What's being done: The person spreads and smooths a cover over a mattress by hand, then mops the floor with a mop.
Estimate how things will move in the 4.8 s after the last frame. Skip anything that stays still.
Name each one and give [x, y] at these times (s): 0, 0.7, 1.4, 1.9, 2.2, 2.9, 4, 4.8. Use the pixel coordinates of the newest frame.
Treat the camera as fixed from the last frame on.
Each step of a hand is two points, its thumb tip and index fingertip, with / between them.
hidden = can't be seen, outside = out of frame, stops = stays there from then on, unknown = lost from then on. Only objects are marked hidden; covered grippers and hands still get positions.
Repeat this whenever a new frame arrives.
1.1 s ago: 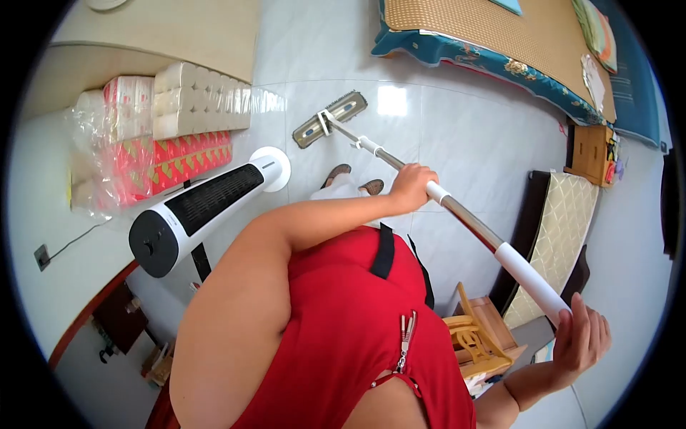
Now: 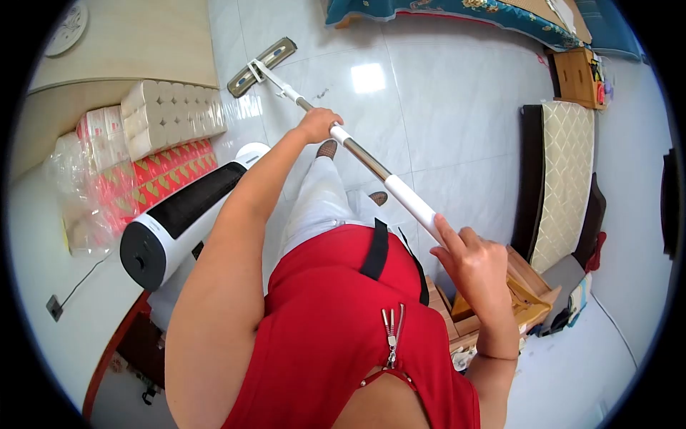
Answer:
flat mop with white and steel handle: [307, 106] [443, 223] [371, 153] [420, 222] [426, 226] [380, 165] [519, 217] [563, 151]
left hand: [334, 135]/[341, 126] [456, 249]/[458, 249] [367, 164]/[374, 163] [428, 247]/[433, 248] [436, 255]/[439, 256] [374, 176]/[377, 178] [483, 230]/[482, 232] [535, 167]/[535, 169]
right hand: [441, 254]/[445, 219] [550, 363]/[558, 355] [460, 298]/[474, 287] [509, 378]/[518, 370] [523, 388]/[529, 380] [446, 321]/[463, 312] [498, 347]/[507, 343] [561, 264]/[567, 262]

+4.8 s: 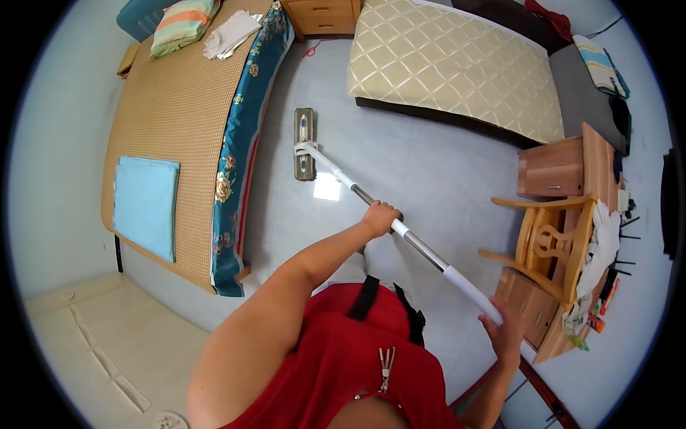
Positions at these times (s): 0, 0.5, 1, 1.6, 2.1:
flat mop with white and steel handle: [363, 196] [353, 145] [329, 94] [320, 79] [317, 111]
left hand: [387, 222]/[392, 220] [373, 175]/[377, 175] [339, 123]/[342, 125] [320, 102]/[323, 102] [312, 140]/[318, 141]
right hand: [480, 319]/[493, 301] [476, 224]/[477, 201] [399, 173]/[404, 157] [349, 155]/[356, 143] [341, 205]/[351, 190]

